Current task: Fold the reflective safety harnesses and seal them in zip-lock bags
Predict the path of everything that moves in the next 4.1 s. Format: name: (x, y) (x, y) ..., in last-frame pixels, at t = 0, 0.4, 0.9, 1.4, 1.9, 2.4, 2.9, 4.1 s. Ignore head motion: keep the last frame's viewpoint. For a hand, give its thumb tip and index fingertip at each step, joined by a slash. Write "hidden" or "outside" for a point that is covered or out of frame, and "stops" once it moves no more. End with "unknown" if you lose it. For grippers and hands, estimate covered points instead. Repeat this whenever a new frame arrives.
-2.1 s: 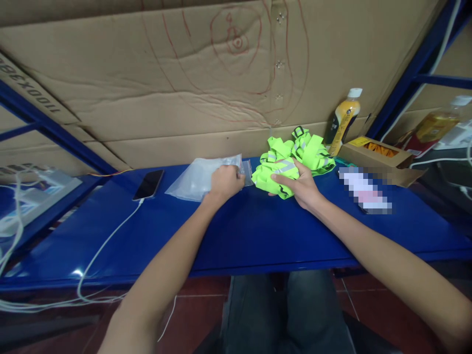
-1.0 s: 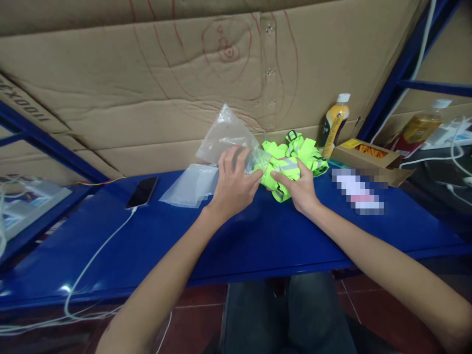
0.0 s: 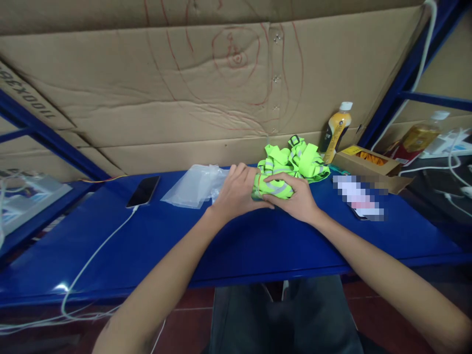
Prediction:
folded neon reflective harness: (273, 187) (276, 185) (280, 184) (278, 187) (273, 189) (271, 191) (266, 194) (259, 182)
clear zip-lock bag: (237, 185) (239, 186) (243, 187) (243, 195) (249, 195) (246, 194) (248, 193) (255, 180)
left hand: (273, 205)/(260, 176) (270, 200)/(267, 172) (274, 199)/(272, 175) (277, 203)/(270, 180) (273, 207)/(263, 186) (273, 204)/(264, 182) (267, 198)/(265, 183) (275, 191)/(259, 158)
right hand: (263, 196)/(264, 182) (263, 195)/(268, 179) (266, 189)/(275, 180) (269, 189)/(272, 182) (270, 204)/(267, 185) (266, 202)/(263, 182) (263, 196)/(268, 200) (265, 172)/(261, 175)

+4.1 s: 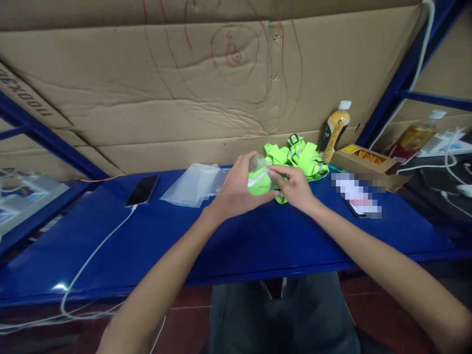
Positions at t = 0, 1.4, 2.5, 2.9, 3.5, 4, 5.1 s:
folded neon reflective harness: (259, 181) (262, 199) (257, 199) (258, 191) (258, 191) (267, 182) (270, 156)
clear zip-lock bag: (255, 179) (261, 198) (257, 198) (257, 189) (257, 191) (268, 179) (270, 154)
left hand: (274, 190)/(259, 157) (266, 172)/(264, 177) (258, 166)/(259, 171) (246, 156)/(247, 166) (257, 164)/(251, 165) (278, 187)/(272, 176) (231, 166)/(233, 173)
right hand: (264, 171)/(261, 174) (265, 176)/(273, 175) (266, 172)/(271, 175) (277, 164)/(279, 166) (272, 167)/(275, 170) (276, 164)/(276, 168) (269, 172)/(278, 163)

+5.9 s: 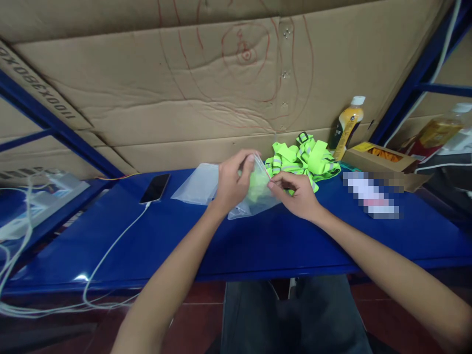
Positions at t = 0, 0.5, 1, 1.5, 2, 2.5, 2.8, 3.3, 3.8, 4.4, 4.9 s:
clear zip-lock bag: (249, 189) (254, 170) (260, 179) (256, 185) (258, 183) (272, 174) (266, 170) (258, 176) (263, 173) (237, 161) (223, 154)
neon reflective harness with black buckle: (302, 163) (302, 163) (302, 163) (302, 163) (302, 163) (302, 163) (302, 163) (302, 163) (302, 163) (301, 164) (301, 150)
left hand: (253, 155)/(258, 155) (270, 171)/(268, 182) (277, 182)/(275, 187) (271, 182)/(266, 189) (263, 183)/(263, 188) (279, 198)/(272, 152) (272, 188)/(269, 153) (269, 193)/(280, 163) (271, 191)/(283, 161) (253, 171)/(223, 141) (260, 149)/(246, 129)
right hand: (268, 183)/(270, 188) (271, 186)/(267, 185) (270, 183)/(274, 191) (267, 190)/(273, 199) (268, 187)/(273, 184) (277, 173)/(286, 187) (282, 168)/(289, 165) (273, 188)/(264, 178) (279, 194)/(260, 172) (291, 181)/(291, 169) (294, 119)/(298, 113)

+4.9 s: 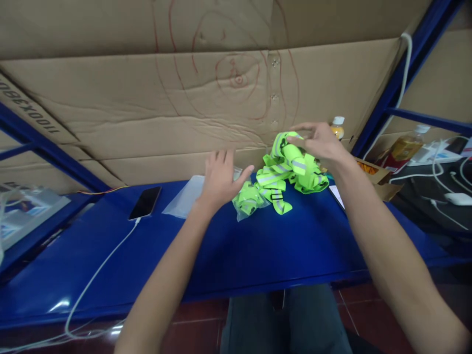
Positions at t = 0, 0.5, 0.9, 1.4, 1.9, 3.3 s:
neon reflective harness with black buckle: (291, 167) (282, 157) (270, 168) (276, 163) (278, 159) (276, 175)
left hand: (253, 167)/(240, 147) (265, 128)/(254, 141) (262, 129)/(260, 141) (276, 144)/(274, 133) (260, 121)/(256, 118) (256, 156)/(258, 151)
right hand: (284, 139)/(287, 132) (291, 105)/(288, 120) (265, 151)/(258, 136) (280, 139)/(293, 151) (283, 128)/(290, 140) (263, 148)/(267, 148)

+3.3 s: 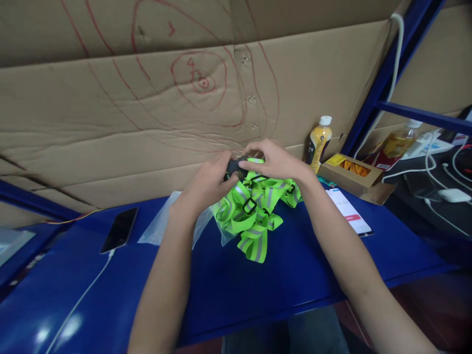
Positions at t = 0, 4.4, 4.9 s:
neon reflective harness with black buckle: (254, 202) (251, 214) (248, 216)
left hand: (234, 173)/(236, 168) outside (124, 125)/(113, 141)

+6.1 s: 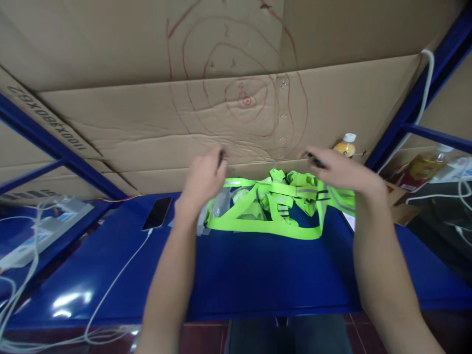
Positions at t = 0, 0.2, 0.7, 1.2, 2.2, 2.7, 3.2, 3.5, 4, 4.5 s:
neon reflective harness with black buckle: (274, 209) (276, 211) (276, 211) (277, 211) (276, 191) (285, 173) (264, 193) (261, 190) (268, 192) (269, 195)
left hand: (224, 161)/(230, 158) (257, 178)/(261, 166) (258, 188)/(265, 155) (264, 187)/(269, 142) (252, 170)/(251, 166) (262, 170)/(252, 178) (259, 154)/(256, 173) (255, 166)/(250, 169) (261, 160)/(262, 174) (270, 181)/(268, 173)
right hand: (308, 166)/(297, 162) (279, 180)/(272, 177) (276, 181)/(269, 178) (273, 184)/(266, 182) (283, 158)/(282, 158) (305, 136)/(306, 126) (272, 163)/(263, 153) (271, 174)/(269, 148) (284, 167)/(265, 164) (271, 190)/(284, 190)

